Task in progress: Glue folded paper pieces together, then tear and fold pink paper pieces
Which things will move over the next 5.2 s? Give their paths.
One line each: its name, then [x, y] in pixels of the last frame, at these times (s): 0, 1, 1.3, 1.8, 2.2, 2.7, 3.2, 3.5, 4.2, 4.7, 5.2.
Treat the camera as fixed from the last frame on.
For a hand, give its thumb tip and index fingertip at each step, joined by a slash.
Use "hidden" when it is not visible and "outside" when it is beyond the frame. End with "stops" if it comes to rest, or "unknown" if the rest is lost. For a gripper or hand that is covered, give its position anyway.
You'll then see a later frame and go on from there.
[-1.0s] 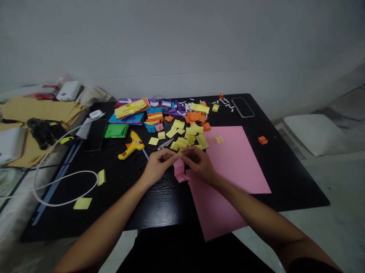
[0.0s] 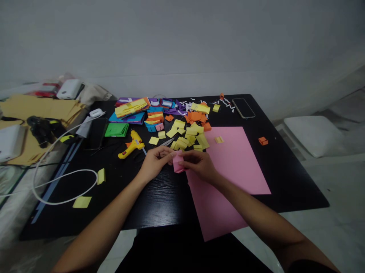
left hand: [178, 153]/[176, 155] [180, 161]/[179, 156] [179, 157]/[178, 158] [181, 157]/[178, 158] [182, 158]/[178, 158] [182, 157]/[178, 158] [180, 156]/[177, 157] [181, 155]/[177, 157] [182, 157]/[179, 155] stops
right hand: [179, 164]/[178, 156] [181, 158]/[182, 156] [181, 158]/[181, 153] [182, 157]/[183, 152] [182, 157]/[183, 153] [182, 157]/[184, 153] [179, 162]/[185, 156] [180, 160]/[184, 158] stops

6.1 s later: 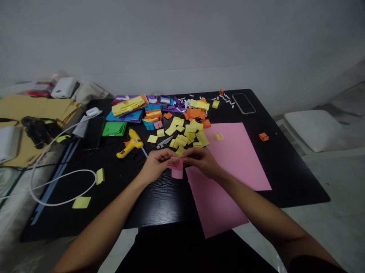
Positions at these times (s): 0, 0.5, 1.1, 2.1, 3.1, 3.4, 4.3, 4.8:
folded pink paper strip: [177, 168] [176, 168] [176, 170] [177, 166] [179, 163] [180, 162] [179, 159] [181, 154]
left hand: [181, 159]/[178, 162] [182, 160]/[178, 162] [182, 162]/[178, 163] [181, 157]/[179, 159] [178, 159]/[174, 163] [177, 158]/[174, 162] [177, 153]/[175, 154] [177, 155]/[180, 154]
right hand: [182, 162]/[182, 158] [182, 162]/[181, 158] [181, 163]/[181, 160] [177, 162]/[180, 162] [179, 161]/[181, 160] [180, 159]/[183, 159] [183, 155]/[182, 150] [182, 153]/[182, 154]

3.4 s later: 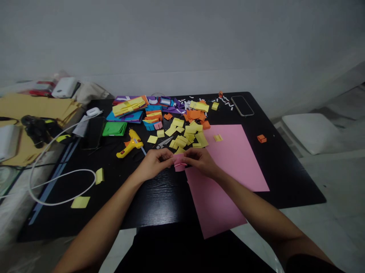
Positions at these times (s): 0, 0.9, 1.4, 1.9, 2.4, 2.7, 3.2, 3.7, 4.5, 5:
folded pink paper strip: [180, 162] [179, 159] [181, 155] [179, 159] [180, 169] [181, 165] [180, 166] [180, 168] [176, 157] [179, 160]
left hand: [177, 159]/[174, 162] [177, 153]/[175, 154] [177, 155]/[179, 155] [177, 154]/[175, 154] [177, 156]/[178, 155] [175, 156]/[178, 156] [176, 158]/[179, 153] [179, 156]/[178, 158] [174, 152]/[175, 152] [177, 156]/[180, 156]
right hand: [180, 160]/[183, 160] [183, 156]/[182, 150] [181, 154]/[182, 155] [180, 156]/[181, 155] [181, 155]/[181, 155] [183, 155]/[182, 154] [181, 154]/[182, 156] [180, 156]/[181, 156] [183, 153]/[181, 156] [181, 155]/[182, 156]

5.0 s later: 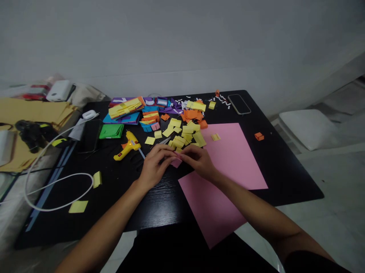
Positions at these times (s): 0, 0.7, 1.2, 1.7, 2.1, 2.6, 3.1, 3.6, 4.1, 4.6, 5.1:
folded pink paper strip: [176, 161] [174, 164] [175, 164] [175, 165] [176, 165] [176, 165] [178, 167] stops
left hand: [175, 157]/[177, 157] [175, 156]/[174, 155] [176, 158]/[176, 153] [177, 157]/[176, 157] [175, 156]/[175, 159] [175, 155]/[175, 158] [175, 156]/[176, 158] [176, 157]/[176, 158] [178, 159]/[175, 162] stops

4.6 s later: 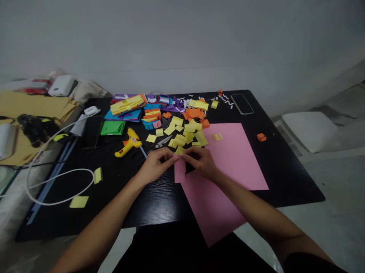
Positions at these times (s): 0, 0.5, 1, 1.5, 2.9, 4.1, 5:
folded pink paper strip: [180, 169] [180, 168] [180, 165] [177, 155] [178, 155] [177, 162] [175, 158]
left hand: [179, 157]/[175, 162] [179, 157]/[175, 162] [178, 156]/[175, 159] [176, 153]/[178, 151] [177, 156]/[177, 151] [175, 152]/[175, 157] [178, 155]/[179, 150]
right hand: [180, 156]/[182, 157] [180, 155]/[182, 158] [179, 157]/[182, 160] [178, 156]/[180, 150] [179, 158]/[181, 153] [179, 155]/[180, 151] [179, 155]/[179, 149]

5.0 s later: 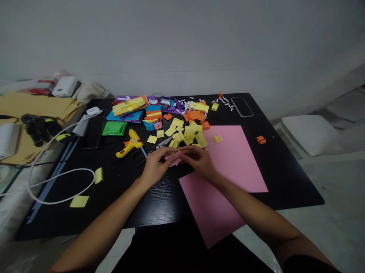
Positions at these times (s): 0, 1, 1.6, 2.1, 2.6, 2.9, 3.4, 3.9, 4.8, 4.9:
folded pink paper strip: [176, 159] [175, 160] [176, 154] [177, 153] [172, 155] [170, 154] [172, 156] [171, 153] [183, 145] [182, 146]
left hand: [178, 156]/[179, 151] [178, 154]/[177, 157] [174, 156]/[175, 148] [174, 155]/[176, 148] [170, 152]/[173, 150] [169, 150]/[168, 143] [176, 157]/[175, 151] [174, 155]/[171, 145] [179, 157]/[171, 142] [179, 157]/[175, 149]

